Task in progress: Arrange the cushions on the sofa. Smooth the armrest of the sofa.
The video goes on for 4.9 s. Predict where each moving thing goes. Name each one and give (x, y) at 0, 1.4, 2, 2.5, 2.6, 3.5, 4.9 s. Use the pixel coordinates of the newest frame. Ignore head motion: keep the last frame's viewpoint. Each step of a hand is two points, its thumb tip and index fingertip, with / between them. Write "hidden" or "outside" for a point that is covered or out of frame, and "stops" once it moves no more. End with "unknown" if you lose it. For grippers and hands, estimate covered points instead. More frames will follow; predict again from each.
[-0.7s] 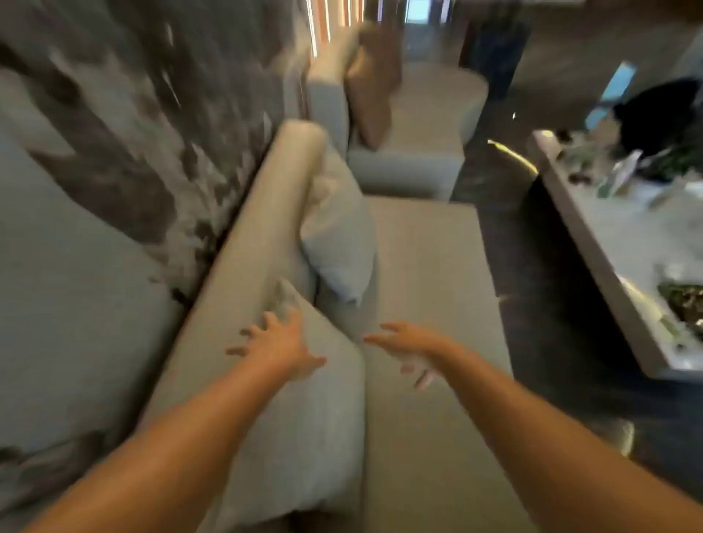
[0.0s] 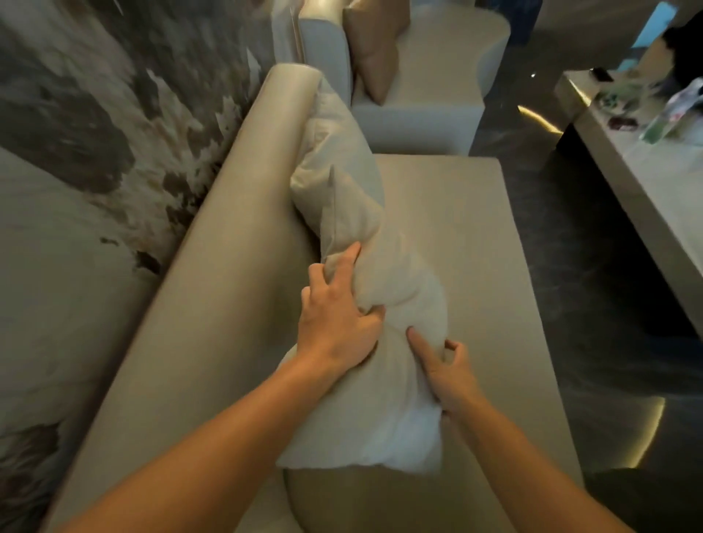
beige square cushion: (373, 352) (347, 222) stops
light grey square cushion: (333, 148) (345, 179) (365, 158) (362, 160) (362, 160) (364, 123) (364, 123)
cream curved sofa section: (423, 363) (423, 363) (423, 363) (423, 363) (423, 363) outside (383, 402)
left hand: (382, 306)/(354, 242) (333, 198)/(328, 157) (335, 161)/(325, 124) (324, 161)/(323, 145) (320, 173)/(322, 147) outside/(190, 478) (188, 487)/(180, 440)
right hand: (408, 329)/(434, 339) (348, 227)/(365, 243) (346, 203)/(360, 197) (356, 243)/(360, 232) (379, 263)/(384, 257) outside outside

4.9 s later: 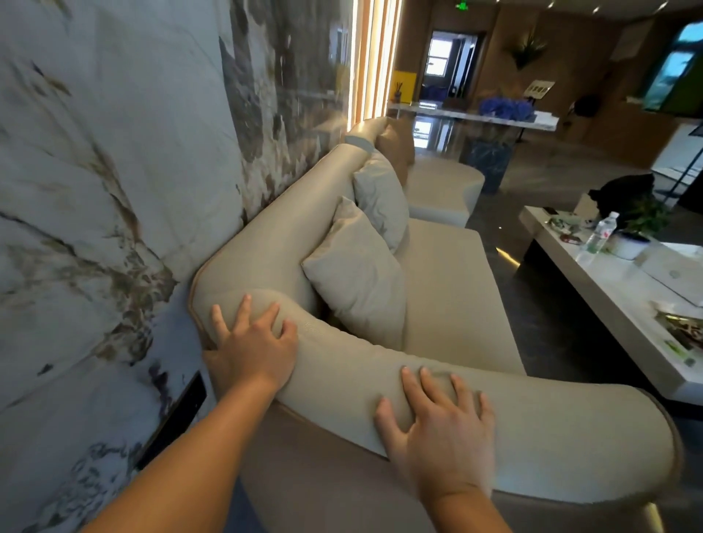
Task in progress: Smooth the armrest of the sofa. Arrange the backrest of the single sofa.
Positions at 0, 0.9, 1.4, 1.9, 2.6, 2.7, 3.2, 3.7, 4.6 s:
cream curved sofa section: (412, 335) (415, 301) (402, 312) stops
left hand: (285, 320)/(275, 301) (308, 282)/(314, 265) (328, 340)/(351, 312) unknown
right hand: (382, 405)/(402, 377) (389, 337)/(406, 325) (407, 319)/(415, 301) unknown

